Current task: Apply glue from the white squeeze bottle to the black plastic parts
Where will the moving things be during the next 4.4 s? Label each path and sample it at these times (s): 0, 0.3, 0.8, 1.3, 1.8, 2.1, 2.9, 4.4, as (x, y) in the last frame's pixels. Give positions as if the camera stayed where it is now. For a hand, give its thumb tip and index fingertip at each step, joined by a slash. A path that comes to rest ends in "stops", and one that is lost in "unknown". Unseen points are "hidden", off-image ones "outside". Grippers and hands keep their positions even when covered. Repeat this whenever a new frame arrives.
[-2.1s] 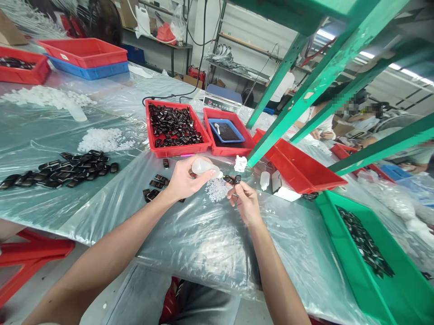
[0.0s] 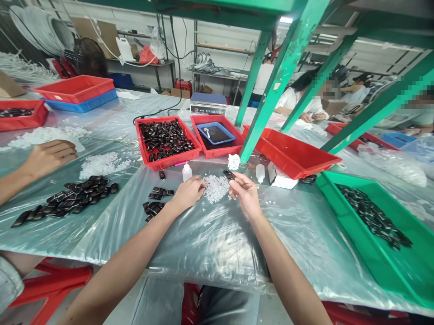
pair of black plastic shells: (229, 175) (224, 179) (219, 182) (219, 182) (217, 188) (221, 180) (217, 185) (217, 182)
left hand: (201, 188)/(203, 191) (207, 180)/(207, 182) (213, 179)/(212, 179) (214, 181)/(213, 181) (213, 188)/(210, 187) (208, 187)/(205, 191) (210, 183)/(211, 185) (215, 184)/(215, 180)
right hand: (229, 181)/(230, 174) (224, 183)/(225, 177) (220, 187)/(219, 180) (220, 187)/(220, 180) (218, 192)/(216, 187) (221, 186)/(221, 179) (217, 189)/(217, 183) (227, 181)/(221, 179)

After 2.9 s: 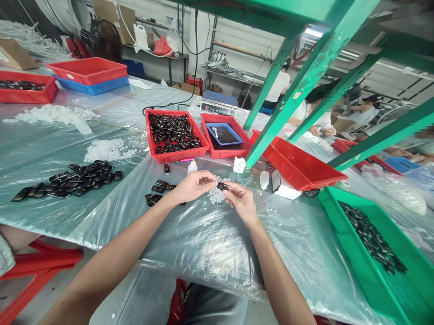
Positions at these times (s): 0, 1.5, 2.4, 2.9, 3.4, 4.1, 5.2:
pair of black plastic shells: (222, 186) (223, 183) (85, 168) hidden hidden hidden hidden
black plastic shell: hidden hidden hidden hidden (160, 184) (229, 178) (229, 182)
left hand: (217, 183)/(216, 185) (221, 185)/(220, 181) (89, 168)/(80, 166) (154, 187)/(156, 178) (164, 190)/(164, 186) (239, 182)/(233, 178) (211, 192)/(213, 194)
right hand: (222, 190)/(222, 184) (234, 184)/(227, 181) (241, 178)/(232, 189) (238, 179)/(227, 189) (242, 178)/(230, 188) (222, 189)/(224, 184) (226, 186)/(226, 181)

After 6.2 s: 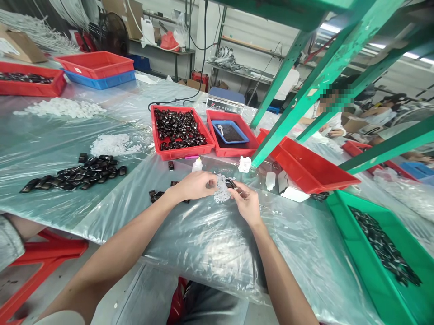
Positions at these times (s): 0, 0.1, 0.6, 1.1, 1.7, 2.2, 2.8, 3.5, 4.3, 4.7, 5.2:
black plastic shell: (231, 183) (229, 183) (228, 187) (236, 181) (228, 185) (229, 181) (234, 179) (232, 179) (239, 178) stops
left hand: (216, 189)/(216, 189) (223, 187)/(224, 181) (226, 183)/(227, 183) (223, 189)/(221, 192) (227, 188)/(230, 182) (229, 186)/(229, 179) (229, 184)/(228, 180) (225, 180)/(227, 176) (198, 171)/(199, 160) (206, 166)/(203, 160) (207, 153)/(208, 165)
right hand: (228, 188)/(227, 182) (226, 189)/(225, 183) (225, 191)/(223, 184) (232, 185)/(231, 179) (225, 190)/(224, 183) (229, 188)/(229, 180) (236, 182)/(233, 181) (231, 185)/(227, 183) (238, 181)/(234, 183) stops

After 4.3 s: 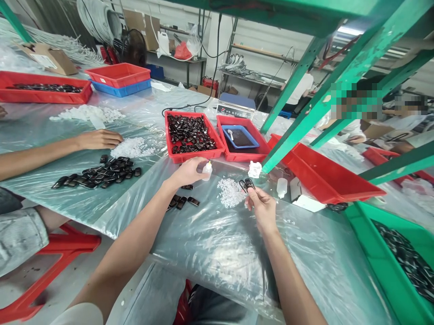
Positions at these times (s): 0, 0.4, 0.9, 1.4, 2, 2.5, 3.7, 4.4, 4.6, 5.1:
white squeeze glue bottle: (206, 169) (212, 164) (214, 168) (218, 168) (216, 169) (217, 170) (215, 170) (216, 171) (215, 171) (212, 167)
black plastic shell: (250, 184) (249, 183) (247, 185) (247, 186) (246, 188) (242, 190) (239, 191) (240, 191) (240, 192) (248, 188)
black plastic shell: (243, 186) (244, 185) (241, 188) (240, 189) (239, 190) (235, 193) (233, 195) (234, 195) (234, 194) (240, 189)
left hand: (208, 175)/(209, 164) (216, 171)/(213, 164) (218, 158)/(219, 169) (223, 160)/(219, 171) (226, 165)/(221, 172) (228, 171)/(222, 173) (227, 171)/(221, 173) (230, 176)/(223, 175) (229, 175)/(222, 174) (222, 164)/(217, 169)
right hand: (248, 187)/(244, 189) (248, 187)/(243, 190) (246, 189)/(241, 191) (247, 189)/(242, 191) (245, 190)/(241, 194) (241, 192)/(237, 193) (239, 194)/(237, 201) (240, 194)/(235, 194) (240, 193)/(235, 192) (247, 190)/(242, 186)

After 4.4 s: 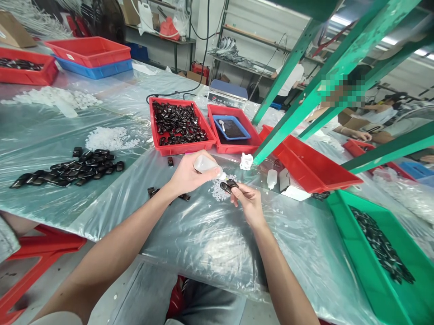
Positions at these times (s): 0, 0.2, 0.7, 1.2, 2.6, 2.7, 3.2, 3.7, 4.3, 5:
black plastic shell: (232, 184) (232, 185) (240, 180) (238, 181) (238, 183) (238, 182) (238, 182) (237, 182) (241, 180) (237, 180)
black plastic shell: (226, 188) (226, 187) (233, 182) (232, 183) (232, 183) (232, 182) (232, 181) (231, 182) (234, 181) (229, 185)
left hand: (222, 169)/(214, 168) (221, 168)/(214, 167) (214, 157)/(208, 161) (217, 162)/(211, 165) (217, 163)/(212, 166) (217, 163)/(212, 166) (221, 167)/(213, 167) (220, 167)/(213, 167) (221, 165)/(215, 166) (215, 158)/(211, 163)
right hand: (232, 187)/(227, 187) (232, 186)/(227, 185) (239, 183)/(234, 178) (237, 185)/(234, 180) (238, 186)/(235, 180) (238, 186)/(235, 180) (238, 186)/(236, 180) (238, 185)/(236, 179) (240, 183)/(237, 178) (236, 185)/(230, 188)

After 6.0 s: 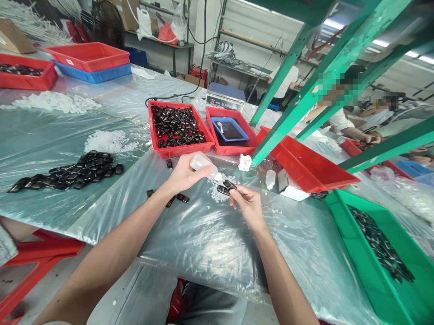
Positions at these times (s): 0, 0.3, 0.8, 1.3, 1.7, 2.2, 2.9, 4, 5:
black plastic shell: (230, 185) (230, 185) (233, 181) (233, 180) (226, 186) (225, 181) (235, 182) (240, 180) (231, 186)
black plastic shell: (223, 190) (224, 190) (226, 187) (227, 184) (220, 190) (220, 202) (235, 220) stops
pink pick tool: hidden hidden hidden hidden hidden hidden (183, 155) (193, 157) (218, 185)
left hand: (216, 167)/(210, 169) (217, 167)/(210, 168) (212, 161)/(210, 163) (207, 172)/(203, 163) (209, 161)/(208, 160) (224, 181)/(220, 184) (234, 182)/(231, 186) (184, 160)/(183, 158) (222, 186)/(225, 186)
right hand: (230, 189)/(225, 189) (230, 189)/(225, 188) (234, 186)/(229, 189) (234, 183)/(231, 185) (227, 189)/(223, 189) (225, 199)/(222, 201) (240, 190)/(234, 183) (243, 176)/(233, 178) (229, 186)/(221, 181)

